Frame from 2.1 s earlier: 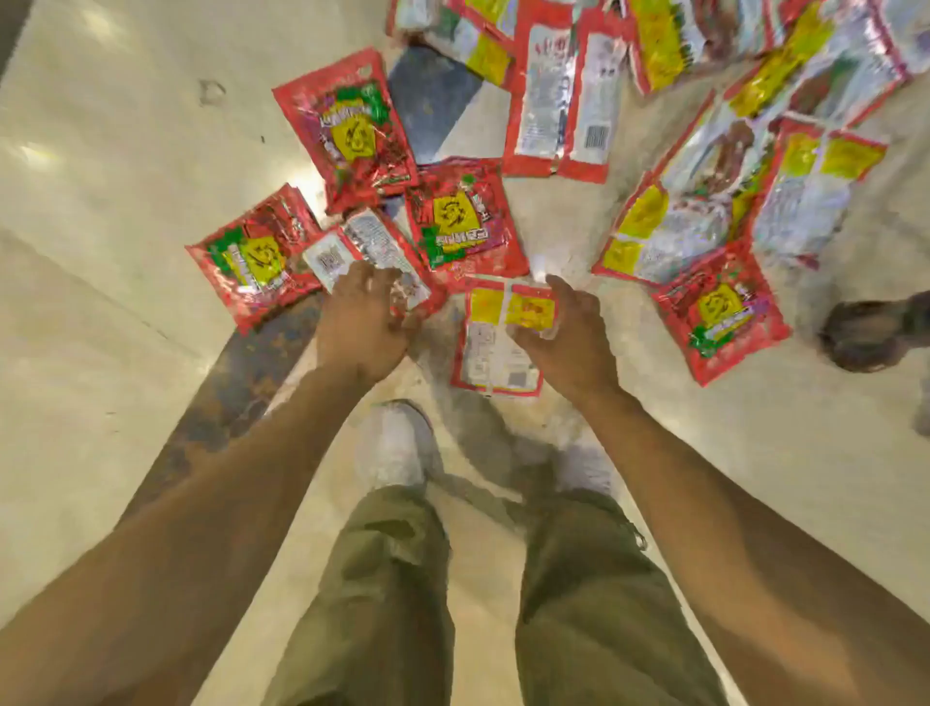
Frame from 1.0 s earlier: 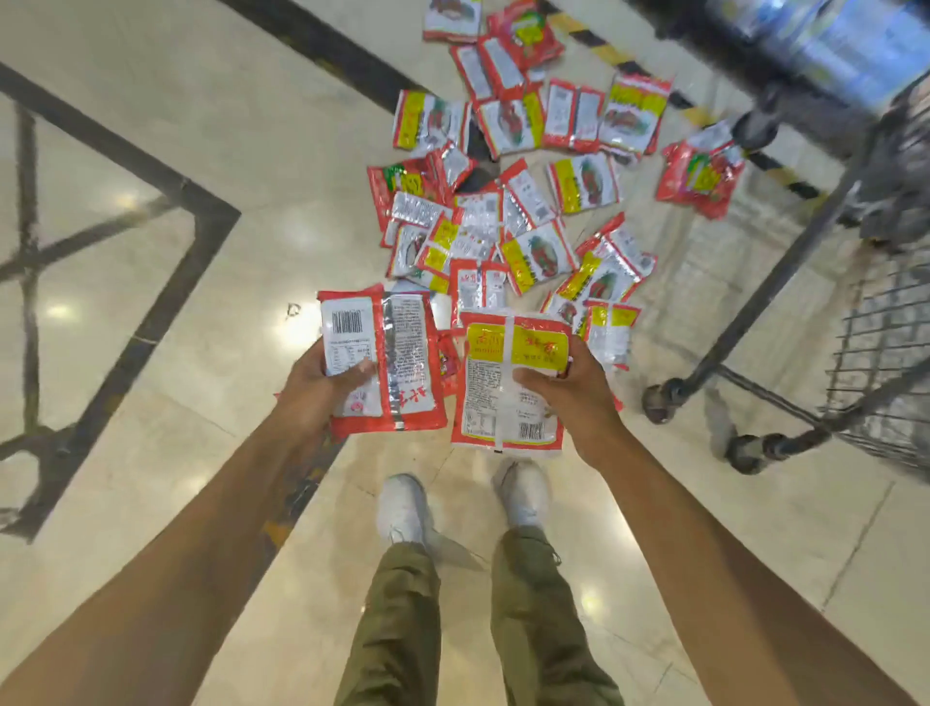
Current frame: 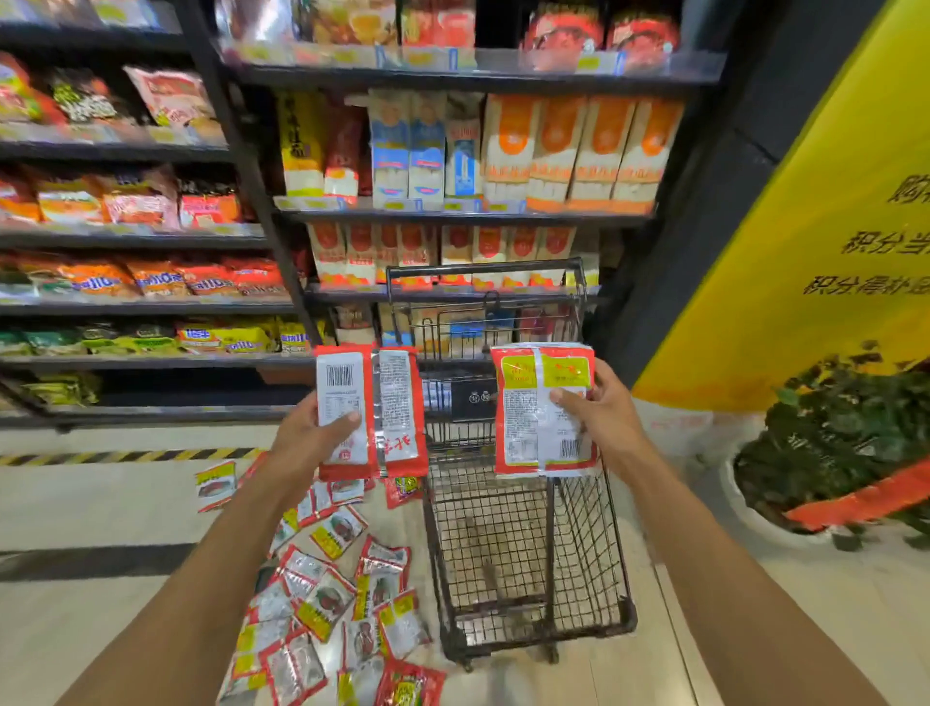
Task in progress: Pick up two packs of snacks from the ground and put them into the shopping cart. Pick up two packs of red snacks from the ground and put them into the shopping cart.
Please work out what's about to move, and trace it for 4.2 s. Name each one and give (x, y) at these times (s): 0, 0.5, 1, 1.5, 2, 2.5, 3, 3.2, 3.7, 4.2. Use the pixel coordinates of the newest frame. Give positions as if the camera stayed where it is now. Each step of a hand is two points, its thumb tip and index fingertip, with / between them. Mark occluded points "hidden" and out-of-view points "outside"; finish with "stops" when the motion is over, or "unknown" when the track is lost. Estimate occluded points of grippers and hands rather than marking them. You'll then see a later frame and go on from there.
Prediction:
red and silver snack pack: (371, 412) (463, 412) (450, 456) (455, 471) stops
white and yellow snack pack: (545, 409) (555, 407) (530, 441) (529, 463) stops
left hand: (359, 418)/(354, 393) (455, 412)/(454, 401) (444, 455)/(426, 447) (457, 461)/(447, 458) (489, 422)/(466, 391) (393, 505)/(346, 428) outside outside outside outside
right hand: (550, 392)/(566, 363) (558, 398)/(567, 375) (536, 435)/(540, 419) (532, 453)/(540, 436) (529, 413)/(536, 381) (474, 462)/(484, 386) outside outside outside outside

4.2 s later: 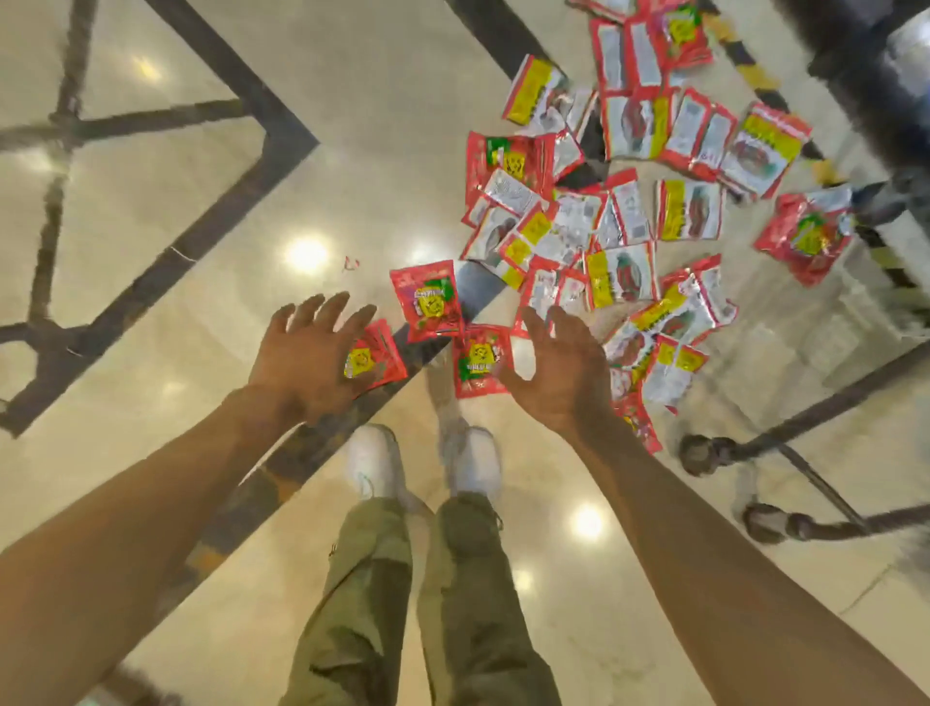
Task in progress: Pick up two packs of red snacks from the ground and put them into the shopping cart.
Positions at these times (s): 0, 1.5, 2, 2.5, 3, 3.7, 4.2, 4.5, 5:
red snack pack with yellow cartoon: (369, 357) (331, 336) (651, 77) hidden outside outside outside outside outside
red snack pack with yellow cartoon: (482, 361) (597, 383) hidden hidden hidden outside outside outside outside
left hand: (382, 371)/(370, 305) (330, 364)/(343, 312) unknown
right hand: (496, 362)/(529, 316) (605, 374)/(637, 356) unknown

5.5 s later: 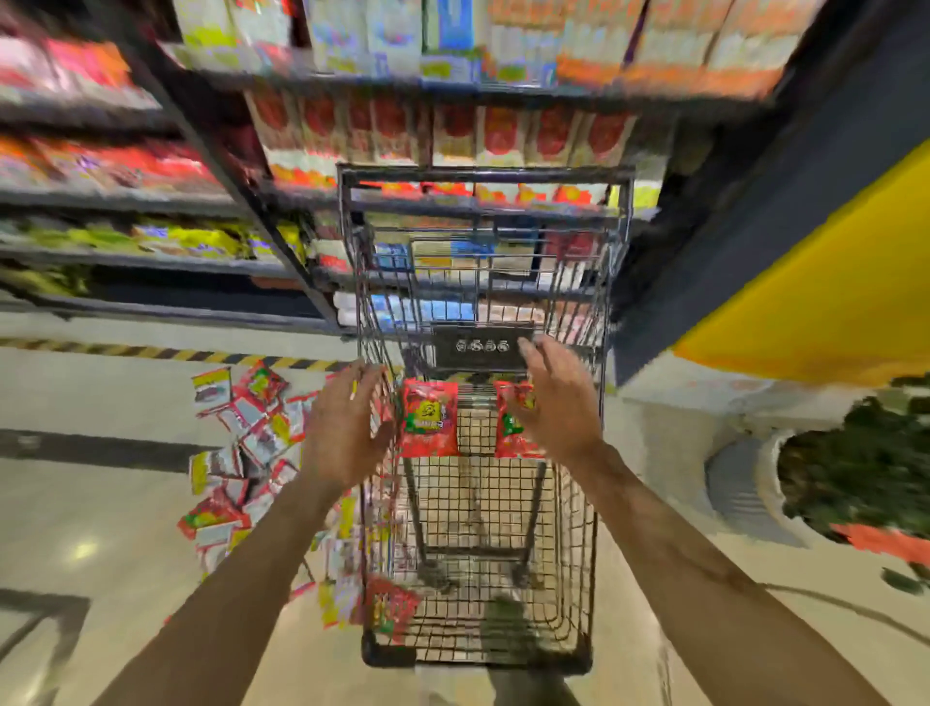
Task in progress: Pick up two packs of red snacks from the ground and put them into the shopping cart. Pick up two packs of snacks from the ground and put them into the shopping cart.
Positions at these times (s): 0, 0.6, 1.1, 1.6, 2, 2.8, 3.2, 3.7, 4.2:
red snack pack with yellow cartoon: (196, 639) (196, 639) (196, 639) (196, 639) (196, 639) (196, 639) (199, 643) (143, 621) outside
red and silver snack pack: (283, 571) (283, 571) (283, 571) (283, 571) (283, 571) (283, 571) (283, 573) (222, 564) outside
left hand: (386, 426)/(376, 369) outside outside outside outside (184, 646)/(172, 615) (196, 649)/(169, 627) (137, 628)/(129, 595) outside
right hand: (502, 387)/(526, 337) outside outside outside (2, 621)/(34, 557) (246, 588)/(254, 556) (265, 590)/(275, 554) (198, 581)/(215, 542) outside

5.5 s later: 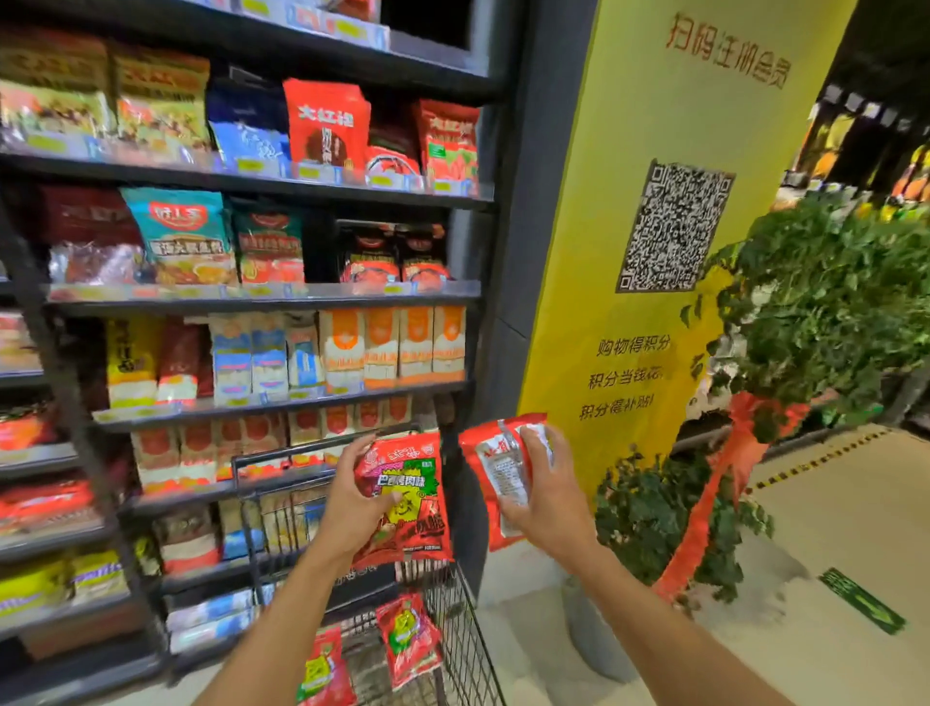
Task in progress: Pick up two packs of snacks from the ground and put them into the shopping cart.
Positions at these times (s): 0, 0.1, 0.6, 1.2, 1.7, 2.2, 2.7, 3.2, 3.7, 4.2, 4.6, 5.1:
red snack pack with yellow cartoon: (401, 499) (388, 480) (337, 534) (322, 666) stops
red and silver snack pack: (509, 477) (484, 464) (411, 512) (403, 611) (404, 624) stops
left hand: (400, 496)/(383, 440) (389, 477)/(371, 426) (334, 525)/(322, 492) (319, 659)/(313, 632) (330, 598)/(321, 564) (281, 510)/(258, 458) outside outside outside outside outside outside
right hand: (494, 493)/(524, 428) (471, 476)/(497, 418) (405, 516)/(414, 468) (392, 595)/(396, 564) (378, 520)/(386, 497) (365, 435)/(372, 393) outside/(145, 648) outside outside outside outside outside

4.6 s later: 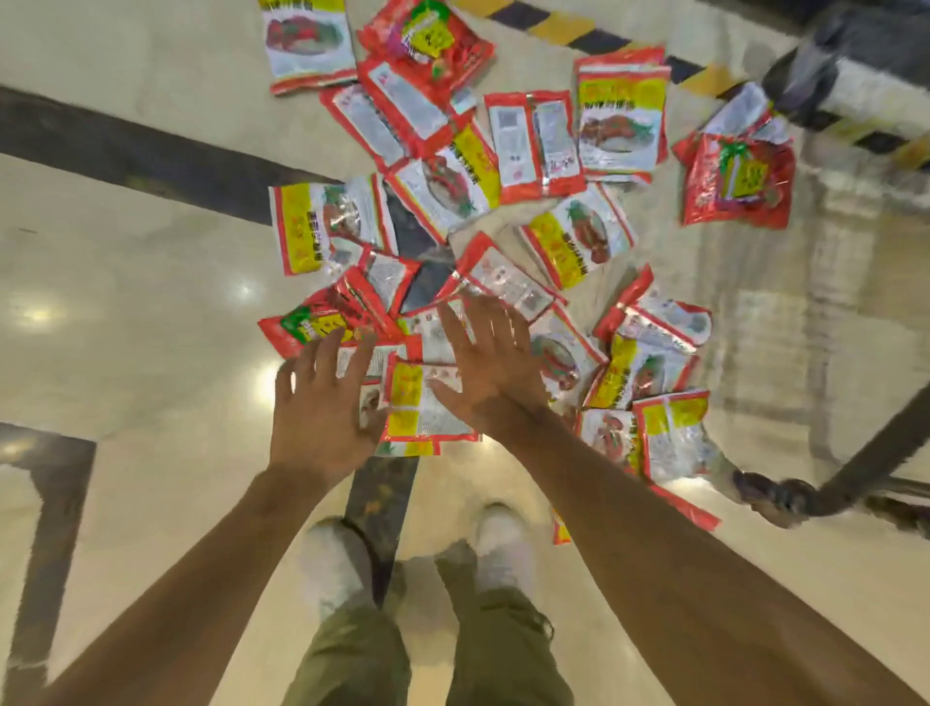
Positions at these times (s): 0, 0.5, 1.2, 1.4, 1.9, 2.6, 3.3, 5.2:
white and yellow snack pack: (392, 425) (392, 425) (337, 385) (246, 305) hidden hidden hidden outside
white and yellow snack pack: (432, 402) (426, 403) (451, 335) (467, 229) hidden hidden hidden outside
left hand: (379, 405)/(363, 339) (376, 436)/(362, 391) (323, 405)/(304, 382) (241, 334)/(220, 290) unknown
right hand: (430, 376)/(449, 306) (422, 410)/(430, 363) (441, 336)/(462, 310) (456, 211)/(494, 184) unknown

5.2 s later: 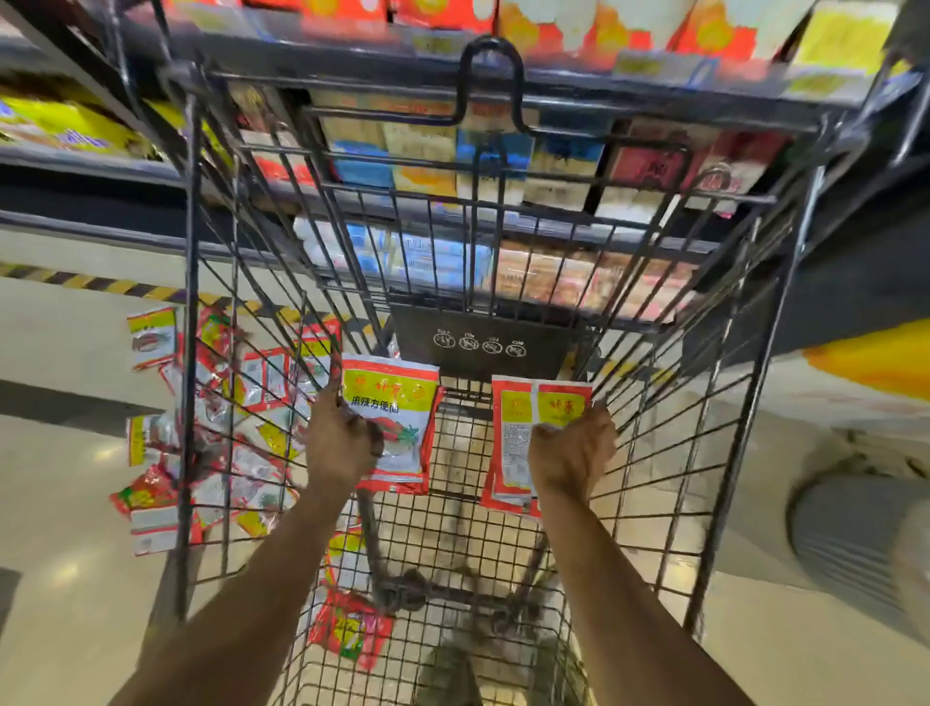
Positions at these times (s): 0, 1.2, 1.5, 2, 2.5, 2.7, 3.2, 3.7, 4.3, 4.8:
white and yellow snack pack: (539, 437) (523, 461) (523, 461) (523, 461) hidden hidden hidden hidden hidden hidden
white and yellow snack pack: (265, 515) (265, 515) (265, 515) (265, 515) (265, 515) (265, 515) (269, 509) (274, 511) (231, 519) (106, 489)
white and yellow snack pack: (347, 561) (347, 561) (347, 561) hidden hidden hidden (343, 556) (361, 556) (313, 526) (182, 475)

